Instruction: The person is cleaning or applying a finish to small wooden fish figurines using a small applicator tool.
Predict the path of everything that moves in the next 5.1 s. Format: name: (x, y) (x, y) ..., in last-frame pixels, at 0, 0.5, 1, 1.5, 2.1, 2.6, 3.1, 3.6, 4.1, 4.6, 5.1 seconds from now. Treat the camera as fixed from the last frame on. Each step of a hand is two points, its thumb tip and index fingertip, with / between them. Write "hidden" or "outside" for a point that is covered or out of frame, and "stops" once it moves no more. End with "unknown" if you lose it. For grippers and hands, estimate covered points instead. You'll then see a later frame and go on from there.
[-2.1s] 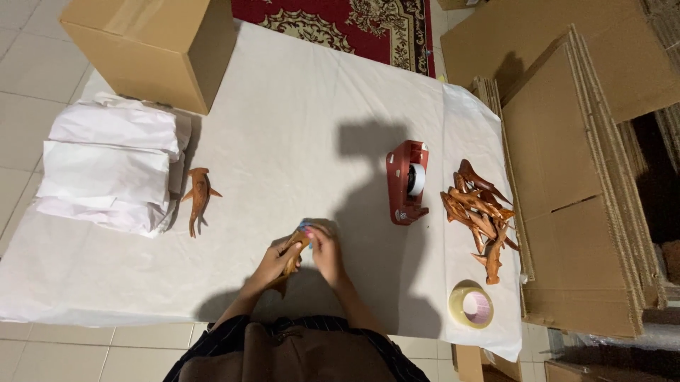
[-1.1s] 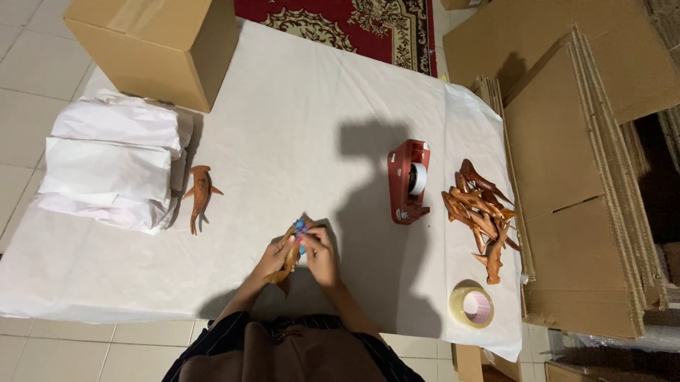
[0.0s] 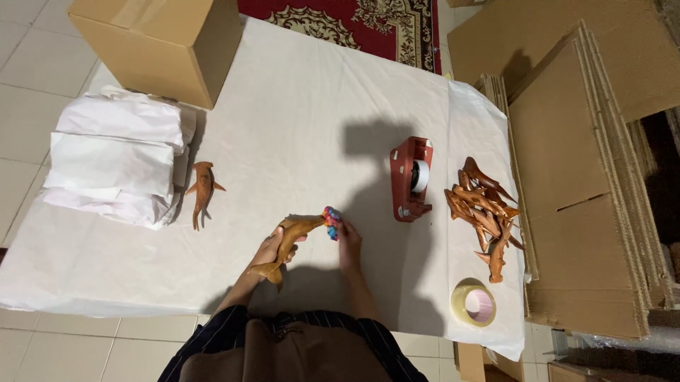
light brown wooden whale figurine: (291, 236) (292, 241) (290, 234) (300, 235) (316, 246) (317, 253) (309, 239) (306, 241) (304, 244) (303, 238) (303, 234)
small multicolored cloth: (331, 222) (318, 231) (336, 220) (311, 237) (329, 218) (327, 219) (322, 244) (332, 225) (329, 231) (335, 237) (296, 233)
left hand: (283, 216)/(300, 239) (285, 222)/(308, 235) (278, 221)/(296, 229) (297, 239)/(299, 232) (317, 256)/(320, 233) (314, 264)/(321, 245) (309, 250)/(310, 226) (301, 239)/(306, 239) (312, 266)/(306, 237) (289, 263)/(286, 243) (289, 260)/(292, 247)
right hand: (340, 222)/(334, 218) (320, 235)/(321, 227) (345, 222)/(341, 223) (307, 235)/(312, 229) (345, 229)/(341, 229) (334, 224)/(334, 220) (323, 234)/(316, 239) (336, 237)/(335, 224) (324, 243)/(327, 232) (328, 242)/(335, 229) (292, 249)/(287, 240)

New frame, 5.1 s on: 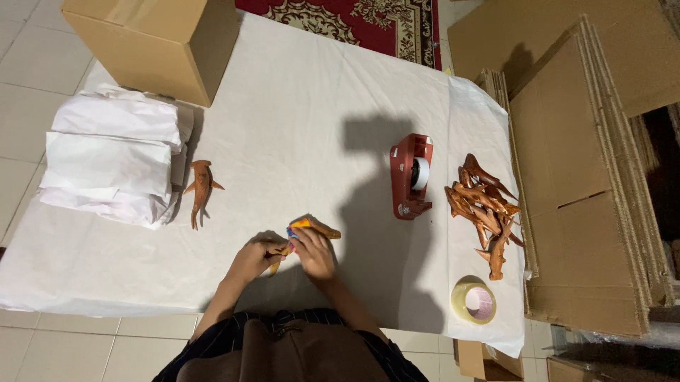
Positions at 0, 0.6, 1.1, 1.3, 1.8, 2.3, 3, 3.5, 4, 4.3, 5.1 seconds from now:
light brown wooden whale figurine: (303, 231) (299, 230) (306, 235) (292, 244) (300, 242) (289, 239) (317, 243) (311, 251) (303, 237) (310, 252) (309, 251)
small multicolored cloth: (296, 230) (321, 229) (293, 242) (304, 240) (314, 239) (300, 250) (325, 236) (345, 235) (369, 232) (307, 232) (318, 226)
left hand: (289, 257)/(292, 245) (275, 240)/(269, 235) (282, 240)/(275, 233) (283, 240)/(275, 231) (276, 238)/(270, 231) (286, 239)/(282, 230) (322, 267)/(313, 240) (310, 261)/(307, 246) (303, 253)/(296, 231) (313, 248)/(309, 239) (307, 252)/(308, 255)
right hand: (292, 246)/(288, 237) (320, 238)/(318, 223) (295, 247)/(286, 237) (303, 250)/(299, 238) (315, 253)/(316, 238) (300, 256)/(296, 239) (329, 231)/(333, 227) (343, 237)/(344, 225) (366, 235)/(372, 229) (313, 248)/(316, 224) (324, 252)/(324, 223)

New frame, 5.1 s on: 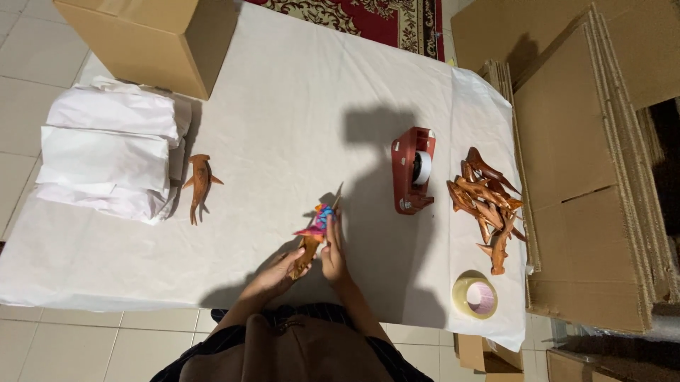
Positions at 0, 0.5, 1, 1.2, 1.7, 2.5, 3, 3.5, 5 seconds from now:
light brown wooden whale figurine: (309, 247) (312, 243) (316, 246) (315, 244) (311, 246) (294, 244) (301, 251) (291, 245) (295, 248)
small multicolored cloth: (318, 222) (312, 230) (333, 232) (324, 235) (335, 233) (341, 244) (330, 258) (351, 242) (322, 238)
left hand: (307, 248)/(308, 250) (319, 256)/(312, 247) (318, 268)/(315, 236) (317, 263)/(312, 233) (308, 264)/(309, 236) (286, 262)/(290, 234) (288, 265)/(295, 239) (283, 264)/(287, 236) (285, 260)/(280, 223)
right hand: (324, 248)/(324, 219) (318, 239)/(324, 229) (350, 228)/(344, 228) (330, 231)/(324, 233) (340, 232)/(344, 232) (341, 239)/(345, 240) (324, 255)/(330, 248) (365, 233)/(357, 246) (342, 240)/(340, 244)

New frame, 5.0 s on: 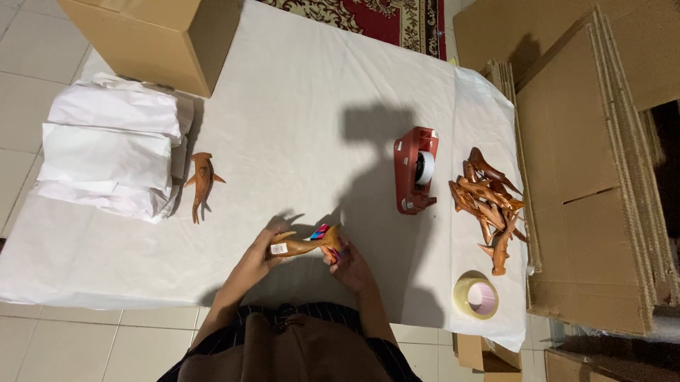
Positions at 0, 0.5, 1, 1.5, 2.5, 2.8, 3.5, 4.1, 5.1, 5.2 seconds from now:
light brown wooden whale figurine: (296, 247) (284, 225) (254, 216) (277, 223) (260, 222) (243, 220) (267, 236) (254, 224) (285, 234) (280, 232)
small multicolored cloth: (323, 238) (306, 252) (320, 241) (311, 247) (305, 260) (331, 227) (319, 240) (325, 244) (311, 249) (312, 249)
left hand: (286, 259)/(281, 222) (279, 240)/(273, 207) (265, 225)/(235, 208) (286, 235)/(264, 206) (272, 229)/(236, 212) (258, 224)/(214, 212) (288, 234)/(259, 229) (267, 225)/(246, 214) (291, 240)/(276, 230) (288, 237)/(272, 230)
right hand: (343, 239)/(340, 243) (307, 266)/(306, 251) (332, 238)/(328, 249) (313, 250)/(319, 260) (313, 244)/(314, 261) (334, 236)/(331, 230) (317, 250)/(318, 233) (333, 242)/(334, 262) (308, 256)/(314, 261) (308, 256)/(313, 258)

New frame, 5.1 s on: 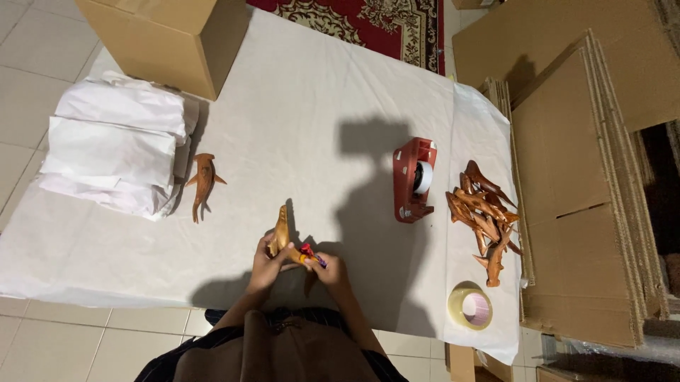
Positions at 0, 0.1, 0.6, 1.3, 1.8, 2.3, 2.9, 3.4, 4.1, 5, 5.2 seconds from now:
light brown wooden whale figurine: (283, 238) (278, 236) (282, 230) (290, 221) (287, 212) (311, 236) (274, 220) (225, 180) (215, 184) (244, 173) (244, 173)
small multicolored cloth: (308, 254) (309, 254) (302, 257) (293, 251) (299, 246) (323, 216) (286, 249) (334, 261) (336, 258) (391, 260) (454, 253)
left hand: (289, 244)/(273, 233) (286, 240)/(270, 233) (287, 237)/(276, 236) (290, 237)/(289, 220) (285, 228)/(291, 219) (306, 248)/(310, 239) (283, 238)/(276, 227) (230, 193)/(217, 187) (251, 201)/(243, 186) unknown
right hand: (305, 260)/(311, 266) (304, 260)/(310, 262) (301, 260)/(304, 257) (295, 270)/(284, 250) (304, 260)/(297, 245) (330, 229)/(333, 212) (295, 254)/(285, 245) (342, 259)/(339, 251) (345, 257)/(342, 247) (399, 246)/(388, 247) (458, 248)/(458, 250)

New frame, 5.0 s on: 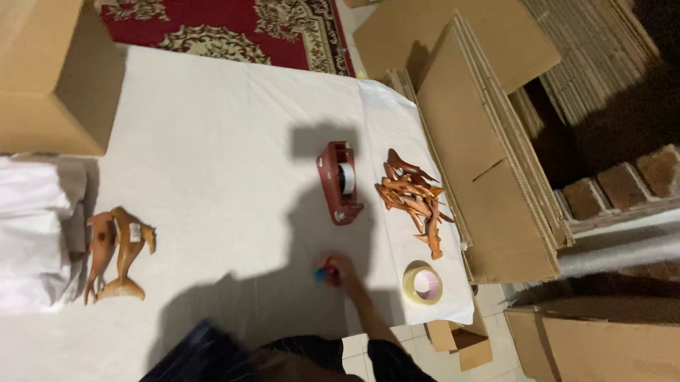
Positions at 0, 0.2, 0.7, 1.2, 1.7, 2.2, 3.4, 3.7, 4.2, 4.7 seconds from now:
small multicolored cloth: (327, 274) (383, 237) (412, 233) (273, 308) (275, 287) (242, 280) (281, 280) (294, 260) (288, 274) (274, 278)
wooden hammerhead shark figurine: (432, 233) (432, 233) (420, 206) (265, 268) (239, 278) (237, 292) (242, 291) (239, 291) stops
right hand: (328, 257)/(320, 263) (384, 232)/(385, 233) (413, 224)/(422, 223) (259, 282)/(264, 274) (279, 283)/(289, 268) (253, 283)/(240, 277) (280, 276)/(278, 267) (299, 263)/(299, 254) (293, 272)/(286, 269) (272, 282)/(271, 277)

